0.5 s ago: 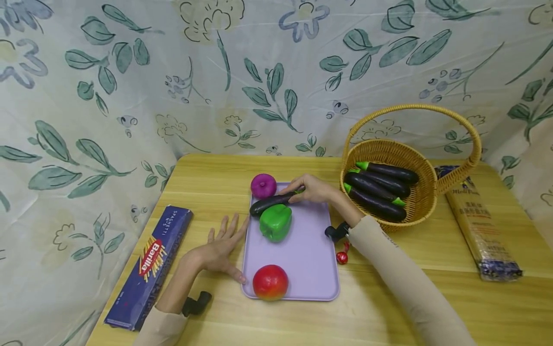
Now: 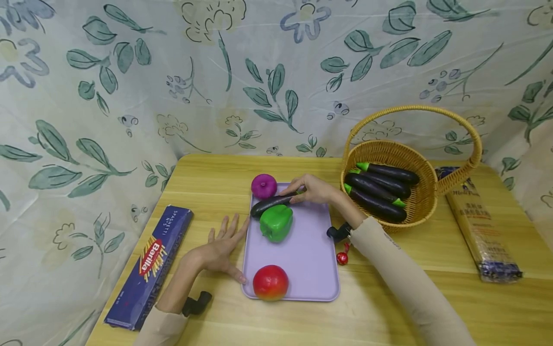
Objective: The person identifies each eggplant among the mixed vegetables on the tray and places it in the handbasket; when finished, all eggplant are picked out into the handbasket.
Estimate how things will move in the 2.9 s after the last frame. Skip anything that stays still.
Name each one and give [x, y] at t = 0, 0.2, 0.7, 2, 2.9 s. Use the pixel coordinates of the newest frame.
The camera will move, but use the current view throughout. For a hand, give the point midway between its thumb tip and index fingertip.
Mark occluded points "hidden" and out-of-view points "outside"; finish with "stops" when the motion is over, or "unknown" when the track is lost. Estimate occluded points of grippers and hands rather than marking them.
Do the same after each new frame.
dark purple eggplant: [275, 202] [276, 200] [281, 194] [383, 169] [380, 167]
right hand: [290, 199] [291, 197] [297, 190] [404, 167] [397, 168]

